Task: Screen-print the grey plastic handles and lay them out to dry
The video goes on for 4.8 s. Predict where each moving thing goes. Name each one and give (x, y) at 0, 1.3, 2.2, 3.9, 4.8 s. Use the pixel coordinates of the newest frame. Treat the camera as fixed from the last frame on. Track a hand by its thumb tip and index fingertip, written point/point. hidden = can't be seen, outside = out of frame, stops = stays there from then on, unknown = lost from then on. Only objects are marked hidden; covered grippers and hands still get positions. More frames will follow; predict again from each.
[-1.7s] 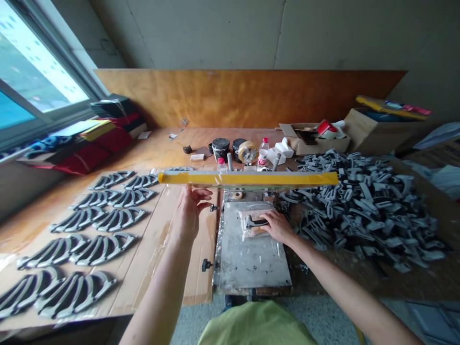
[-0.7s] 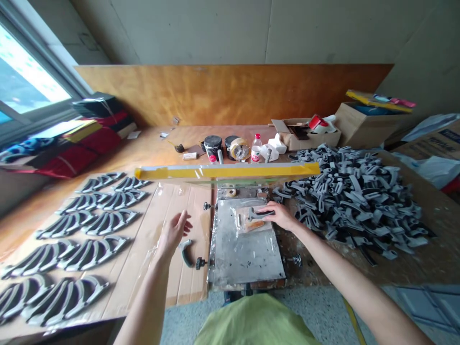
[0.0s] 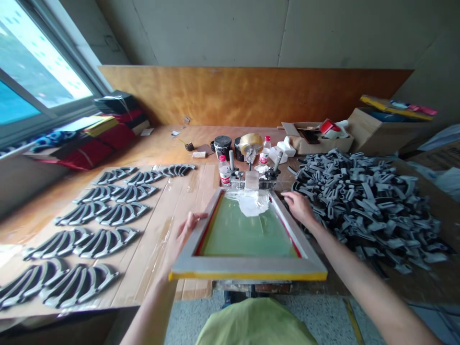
hinged screen-printing frame with green mesh: hidden (245, 241) (249, 177) (249, 177) (247, 239)
small squeegee: (252, 182) (256, 226) hidden hidden (252, 185)
curved grey plastic handle: hidden hidden (256, 219) (185, 257) (185, 255)
right hand: (281, 200)/(274, 195) (259, 224)/(252, 226) (263, 223)/(260, 219) (297, 215)/(290, 206) (278, 202)/(272, 198)

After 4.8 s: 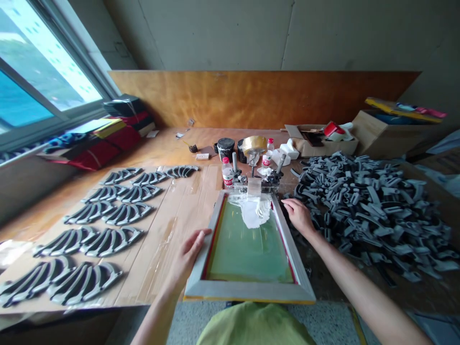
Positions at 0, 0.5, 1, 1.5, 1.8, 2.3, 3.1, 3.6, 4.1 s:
hinged screen-printing frame with green mesh: (249, 241) (249, 243) (248, 243) (249, 244) (248, 242) (254, 179) (237, 179) (249, 178) (251, 234)
small squeegee: (254, 187) (257, 201) (258, 228) (257, 230) (254, 184) stops
curved grey plastic handle: hidden hidden hidden hidden hidden (260, 220) (228, 239) (188, 262) (188, 262)
curved grey plastic handle: hidden hidden hidden hidden hidden hidden (297, 218) (257, 222) hidden
left hand: (205, 233)/(209, 230) (215, 244)/(213, 238) (214, 245)/(214, 240) (214, 244)/(213, 240) (201, 232)/(208, 229) (193, 185)/(204, 186) unknown
right hand: (281, 204)/(275, 201) (260, 202)/(258, 200) (266, 226)/(261, 230) (260, 227)/(255, 229) (256, 189)/(251, 173) (265, 225)/(262, 218) (297, 223)/(298, 216) (256, 227)/(250, 224) (281, 206)/(276, 203)

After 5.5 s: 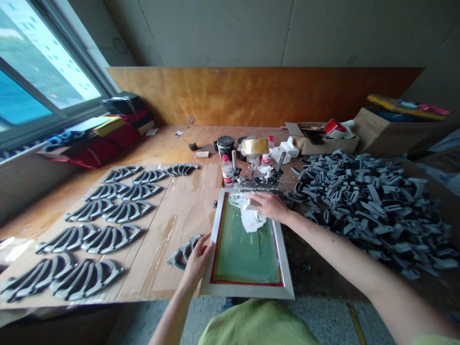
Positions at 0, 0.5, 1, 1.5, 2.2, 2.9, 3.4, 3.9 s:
hinged screen-printing frame with green mesh: (247, 242) (253, 197) (250, 175) (250, 175) (250, 175) (252, 177) (251, 223) (247, 242)
small squeegee: (253, 202) (255, 178) (255, 178) (255, 178) (255, 178) (255, 178) (255, 178) (254, 200)
curved grey plastic handle: hidden (261, 218) (230, 245) (167, 267) hidden hidden hidden (166, 269)
curved grey plastic handle: hidden hidden hidden (299, 230) (256, 216) (253, 219) hidden hidden
left hand: (214, 241)/(211, 235) (192, 187)/(205, 190) (231, 241)/(238, 247) (173, 266)/(174, 281) (201, 184)/(203, 193) (194, 175)/(201, 183) (195, 206)/(203, 210) (214, 240)/(210, 233)
right hand: (255, 210)/(246, 199) (280, 201)/(279, 193) (247, 250)/(245, 249) (310, 231)/(302, 230) (260, 218)/(259, 216) (250, 228)/(244, 222) (280, 202)/(275, 197) (258, 202)/(255, 201)

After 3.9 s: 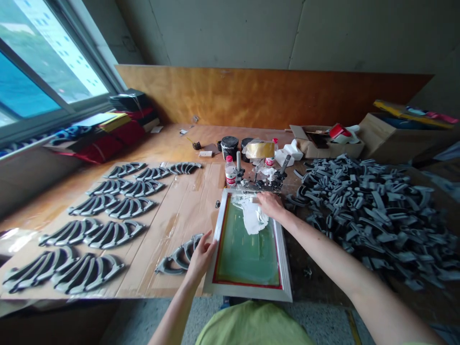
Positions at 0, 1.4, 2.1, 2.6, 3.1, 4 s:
hinged screen-printing frame with green mesh: (249, 243) (260, 198) (266, 181) stops
small squeegee: (257, 201) (254, 178) stops
curved grey plastic handle: hidden (262, 221) (197, 253) (157, 281) (159, 278) (162, 272)
curved grey plastic handle: hidden hidden (287, 213) (287, 215) (295, 220) (298, 225)
left hand: (215, 240)/(212, 233) (203, 190)/(211, 189) (196, 251)/(204, 262) (156, 279)/(168, 291) unknown
right hand: (261, 203)/(258, 202) (284, 200)/(282, 201) (285, 217)/(281, 217) (285, 220)/(287, 218) (291, 226)/(294, 226) (295, 232)/(298, 232)

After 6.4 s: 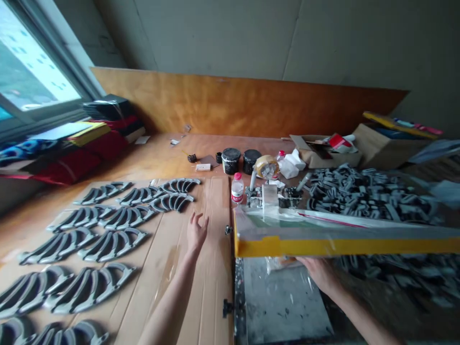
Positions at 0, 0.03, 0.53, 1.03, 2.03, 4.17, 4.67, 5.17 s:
hinged screen-printing frame with green mesh: (323, 230) (323, 230) (308, 220) (298, 286) (273, 279) (243, 195) (263, 196) (268, 262)
small squeegee: (270, 196) (270, 196) (270, 196) (270, 196) (283, 255) hidden hidden (288, 217)
curved grey plastic handle: hidden hidden (280, 253) hidden hidden hidden (239, 336) hidden
curved grey plastic handle: hidden hidden hidden hidden hidden (366, 243) (284, 254) hidden
left hand: (206, 218)/(203, 214) (208, 220)/(206, 216) (221, 219)/(224, 231) (231, 269)/(236, 267) (239, 286)/(230, 270) unknown
right hand: (301, 259)/(297, 258) (299, 258)/(292, 257) (284, 258)/(275, 247) unknown

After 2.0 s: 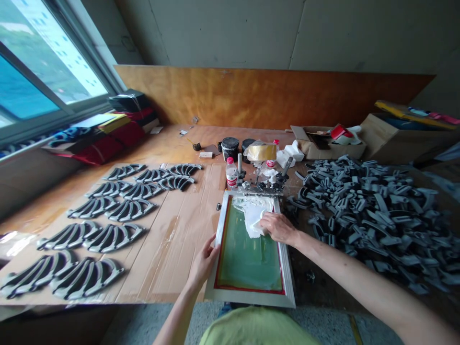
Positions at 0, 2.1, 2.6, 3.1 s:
hinged screen-printing frame with green mesh: (251, 246) (236, 179) (252, 179) (252, 236)
small squeegee: (259, 226) hidden hidden (260, 190)
curved grey plastic handle: hidden (339, 222) (260, 225) hidden
right hand: (269, 226)/(263, 230) (322, 224)/(321, 224) (262, 228)/(257, 226) (288, 209)/(282, 204)

